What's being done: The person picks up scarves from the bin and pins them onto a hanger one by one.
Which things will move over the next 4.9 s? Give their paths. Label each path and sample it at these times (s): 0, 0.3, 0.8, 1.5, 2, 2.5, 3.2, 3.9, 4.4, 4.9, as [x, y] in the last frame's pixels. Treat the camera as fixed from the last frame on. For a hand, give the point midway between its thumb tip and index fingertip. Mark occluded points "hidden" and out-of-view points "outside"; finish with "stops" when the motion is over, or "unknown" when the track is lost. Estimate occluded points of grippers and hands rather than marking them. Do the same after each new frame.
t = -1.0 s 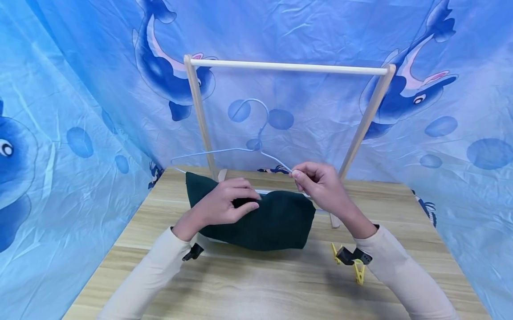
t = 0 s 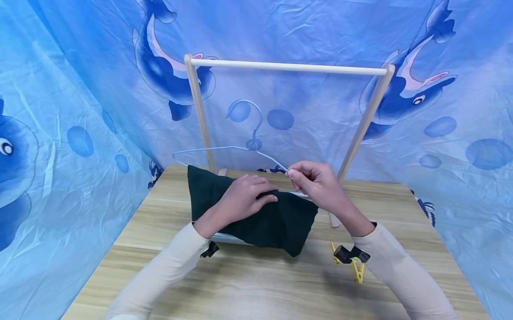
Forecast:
light blue wire hanger: [253, 150] [249, 148] [244, 149] [253, 144] [259, 142] [264, 141] [264, 145] [262, 144] [263, 140] [264, 138]
dark green scarf: [251, 214] [249, 215] [247, 215] [254, 215] [259, 214] [262, 213] [264, 214] [262, 214] [264, 210] [263, 207]
left hand: [274, 197] [284, 202] [285, 199] [261, 198] [248, 194] [233, 191] [213, 180] [205, 157] stops
right hand: [285, 176] [283, 171] [281, 171] [289, 164] [294, 161] [300, 159] [301, 163] [297, 162] [299, 158] [299, 156]

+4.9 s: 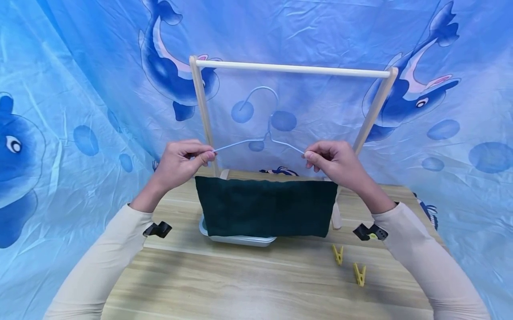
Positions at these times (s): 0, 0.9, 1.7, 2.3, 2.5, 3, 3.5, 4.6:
yellow clothespin: [360, 275] [360, 275] [360, 275] [360, 275] [360, 275] [360, 275] [360, 277] [357, 233]
right hand: [302, 157] [349, 167] [358, 236] [357, 260] [356, 266] [353, 274] [356, 277] [358, 236]

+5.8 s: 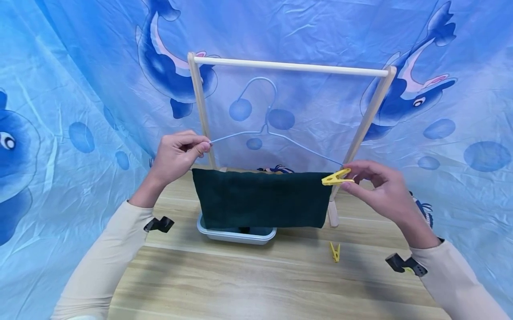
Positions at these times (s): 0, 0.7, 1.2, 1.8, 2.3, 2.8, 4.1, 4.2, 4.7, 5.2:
yellow clothespin: [337, 179] [282, 164] [247, 161] [225, 159] [217, 165] [213, 168] [209, 165] stops
right hand: [341, 178] [283, 162] [246, 163] [221, 155] [212, 160] [206, 163] [251, 166] [260, 167] [308, 190] [326, 214]

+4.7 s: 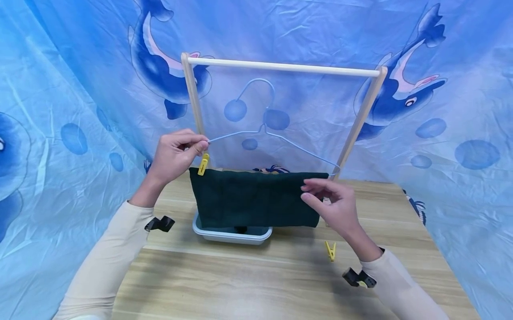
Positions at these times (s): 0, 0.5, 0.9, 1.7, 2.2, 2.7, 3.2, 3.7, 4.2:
yellow clothespin: [331, 251] [331, 251] [331, 251] [331, 251] [331, 251] [333, 251] [335, 237] [344, 220] [349, 202]
right hand: [302, 190] [321, 213] [326, 230] [325, 243] [322, 246] [324, 247] [329, 233] [341, 216] [348, 203]

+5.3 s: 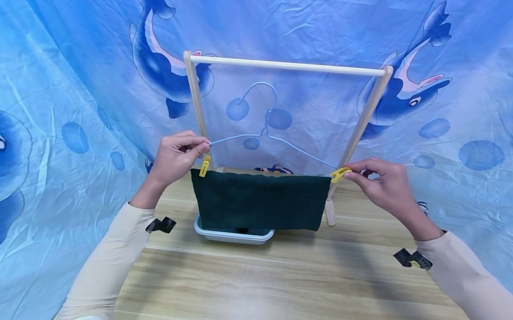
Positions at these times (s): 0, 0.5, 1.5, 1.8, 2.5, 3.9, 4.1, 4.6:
yellow clothespin: [340, 175] [331, 176] [325, 179] [325, 178] [328, 182] stops
right hand: [344, 173] [332, 174] [322, 178] [322, 178] [331, 178] [294, 155] [294, 158] [298, 159]

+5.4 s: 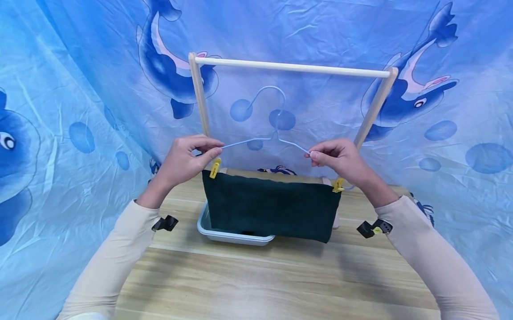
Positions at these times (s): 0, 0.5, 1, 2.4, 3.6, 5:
light blue wire hanger: [275, 138] [290, 138] [312, 134] [363, 90] [340, 104] [333, 110]
dark green scarf: [271, 207] [283, 208] [301, 210] [341, 180] [327, 177] [318, 174]
yellow clothespin: [216, 168] [227, 165] [244, 162] [288, 118] [289, 123] [286, 123]
yellow clothespin: [338, 185] [353, 190] [378, 194] [425, 168] [386, 169] [372, 173]
left hand: [216, 149] [202, 140] [199, 135] stops
right hand: [307, 156] [322, 158] [346, 156] [394, 116] [364, 125] [352, 134]

